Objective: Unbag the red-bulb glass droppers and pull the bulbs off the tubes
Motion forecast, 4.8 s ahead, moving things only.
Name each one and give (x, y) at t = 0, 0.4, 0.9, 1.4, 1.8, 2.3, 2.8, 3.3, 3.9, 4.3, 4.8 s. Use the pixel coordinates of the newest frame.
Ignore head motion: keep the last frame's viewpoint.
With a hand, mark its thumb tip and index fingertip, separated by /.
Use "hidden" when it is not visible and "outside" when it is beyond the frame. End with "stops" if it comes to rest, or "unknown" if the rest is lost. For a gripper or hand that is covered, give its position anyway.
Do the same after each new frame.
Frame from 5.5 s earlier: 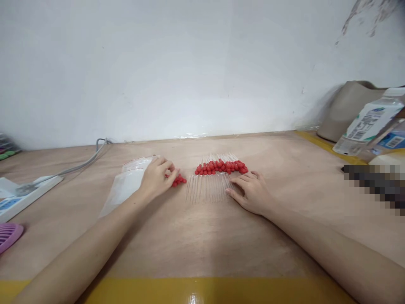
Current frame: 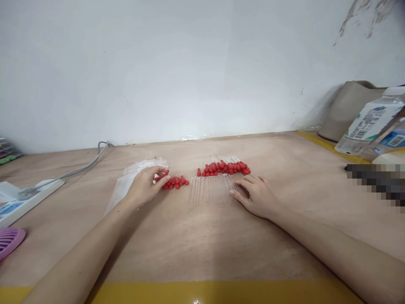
red rubber bulb: (199, 171) (199, 171) (199, 171) (200, 180) (200, 187) (208, 197) (210, 200) (212, 205) (185, 176) (161, 165) (168, 170)
clear glass dropper tube: hidden hidden hidden (195, 152) (215, 181) (219, 196) (217, 200) (218, 203) (239, 176) (239, 178) (237, 186)
left hand: (169, 177)/(166, 174) (164, 171)/(163, 173) (191, 170)/(189, 173) (196, 164)/(192, 168) (200, 190)/(202, 188) (210, 200)/(211, 195) (214, 203)/(218, 197) (212, 206)/(216, 202) (184, 180)/(188, 175) (162, 170)/(163, 161) (169, 174)/(167, 167)
right hand: (233, 191)/(235, 187) (232, 192)/(235, 187) (239, 183)/(236, 182) (244, 178)/(239, 175) (238, 187)/(235, 168) (224, 197)/(220, 193) (221, 201)/(216, 197) (224, 206)/(222, 206) (246, 181)/(241, 176) (247, 184)/(242, 182) (238, 188)/(238, 185)

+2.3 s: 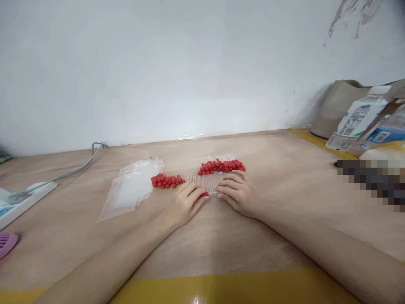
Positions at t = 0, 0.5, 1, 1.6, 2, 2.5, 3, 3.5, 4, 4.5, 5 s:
red rubber bulb: (204, 195) (206, 199) (208, 203) (181, 176) (156, 165) (164, 170) hidden hidden hidden hidden hidden
clear glass dropper tube: (215, 194) (213, 198) (214, 201) (234, 174) (235, 176) (232, 184) hidden hidden hidden hidden hidden
red rubber bulb: hidden hidden hidden hidden hidden hidden hidden hidden (201, 165) (200, 192) (204, 197)
clear glass dropper tube: hidden hidden hidden hidden hidden hidden hidden hidden hidden (214, 178) (217, 197)
left hand: (206, 198)/(207, 194) (210, 202)/(213, 195) (208, 204)/(212, 200) (180, 180)/(184, 175) (158, 170)/(159, 161) (166, 174)/(163, 167) (177, 181)/(174, 176) (202, 173)/(196, 170) (202, 166)/(198, 169) (194, 197)/(196, 195) (202, 205)/(207, 190)
right hand: (220, 195)/(216, 191) (216, 199)/(212, 195) (219, 204)/(218, 203) (241, 179)/(236, 174) (242, 181)/(237, 179) (234, 185)/(234, 183) (231, 186)/(234, 184) (235, 179)/(235, 182) (238, 177)/(238, 184) (228, 191)/(225, 170) (222, 198)/(217, 194)

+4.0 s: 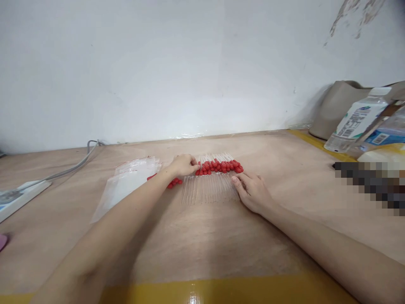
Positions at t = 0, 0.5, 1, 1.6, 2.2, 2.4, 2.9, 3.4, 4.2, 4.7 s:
red rubber bulb: (198, 165) (196, 193) (201, 199) (202, 203) (204, 208) (204, 209) (157, 162) hidden hidden hidden
clear glass dropper tube: hidden (211, 179) (214, 198) (210, 203) (211, 206) (213, 208) (234, 175) (236, 180) hidden hidden
left hand: (199, 166)/(195, 169) (190, 198)/(192, 196) (199, 207)/(204, 191) (206, 208)/(212, 199) (205, 210)/(209, 205) (204, 211)/(209, 207) (158, 164)/(164, 156) (172, 173)/(173, 179) (176, 177)/(174, 173) (204, 169)/(198, 168)
right hand: (235, 178)/(235, 185) (225, 192)/(222, 171) (219, 199)/(214, 195) (213, 206)/(209, 202) (217, 209)/(214, 206) (222, 210)/(216, 207) (242, 178)/(237, 175) (242, 182)/(239, 181) (231, 186)/(233, 182) (238, 177)/(236, 181)

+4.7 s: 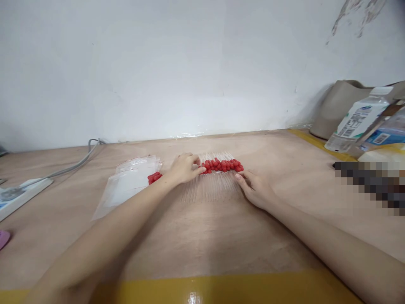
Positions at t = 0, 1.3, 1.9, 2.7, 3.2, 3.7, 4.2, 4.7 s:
red rubber bulb: hidden (196, 195) (201, 199) (204, 211) (202, 212) (200, 213) (179, 175) (158, 153)
clear glass dropper tube: hidden (219, 194) (214, 200) (210, 210) (209, 211) (210, 212) (218, 177) (198, 176)
left hand: (205, 168)/(198, 167) (192, 197)/(191, 194) (198, 204)/(197, 197) (204, 212)/(209, 208) (201, 213)/(205, 211) (202, 217)/(204, 212) (175, 180)/(180, 176) (160, 156)/(157, 151)
right hand: (238, 176)/(236, 180) (240, 172)/(237, 174) (217, 202)/(214, 199) (213, 211)/(215, 213) (214, 214)/(216, 214) (219, 215)/(217, 211) (227, 185)/(222, 180) (204, 181)/(202, 182)

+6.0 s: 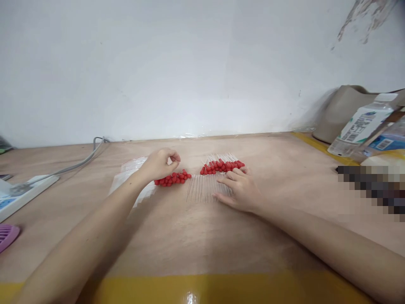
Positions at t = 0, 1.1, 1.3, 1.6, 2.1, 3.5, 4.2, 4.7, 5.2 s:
red rubber bulb: hidden (198, 187) (203, 196) (204, 198) hidden (208, 211) (156, 154) (153, 173) (153, 175)
clear glass dropper tube: hidden (214, 173) (218, 190) (216, 197) (213, 199) (216, 210) (204, 174) (193, 185) hidden
left hand: (179, 162)/(179, 163) (194, 190)/(193, 188) (198, 197)/(197, 195) (200, 201)/(200, 196) (211, 203)/(214, 197) (208, 214)/(210, 208) (158, 159)/(157, 155) (159, 171)/(155, 173) (156, 162)/(153, 163)
right hand: (214, 194)/(218, 183) (229, 190)/(228, 169) (225, 198)/(221, 183) (221, 198)/(219, 193) (218, 202)/(213, 195) (228, 212)/(222, 208) (210, 177)/(207, 177) (193, 189)/(196, 189) (184, 205)/(193, 190)

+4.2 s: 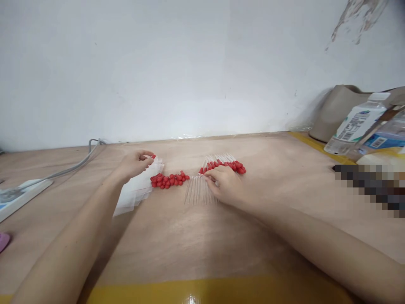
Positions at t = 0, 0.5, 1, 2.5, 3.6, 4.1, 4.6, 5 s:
red rubber bulb: (153, 156) (149, 176) stops
clear glass dropper tube: (202, 176) (191, 187) hidden hidden hidden hidden hidden hidden
red-bulb glass dropper: hidden hidden hidden (194, 166) (212, 199) stops
left hand: (155, 161)/(154, 157) (157, 173)/(153, 175) (153, 164)/(150, 165) (188, 173)/(185, 174) (207, 203)/(213, 196) (209, 204)/(215, 197) (208, 202)/(212, 197) (207, 203)/(209, 198)
right hand: (208, 178)/(205, 179) (191, 191)/(195, 190) (182, 207)/(191, 191) (228, 189)/(224, 181) (217, 200)/(212, 197) (216, 203)/(210, 201) (217, 203)/(215, 206) (220, 203)/(214, 201)

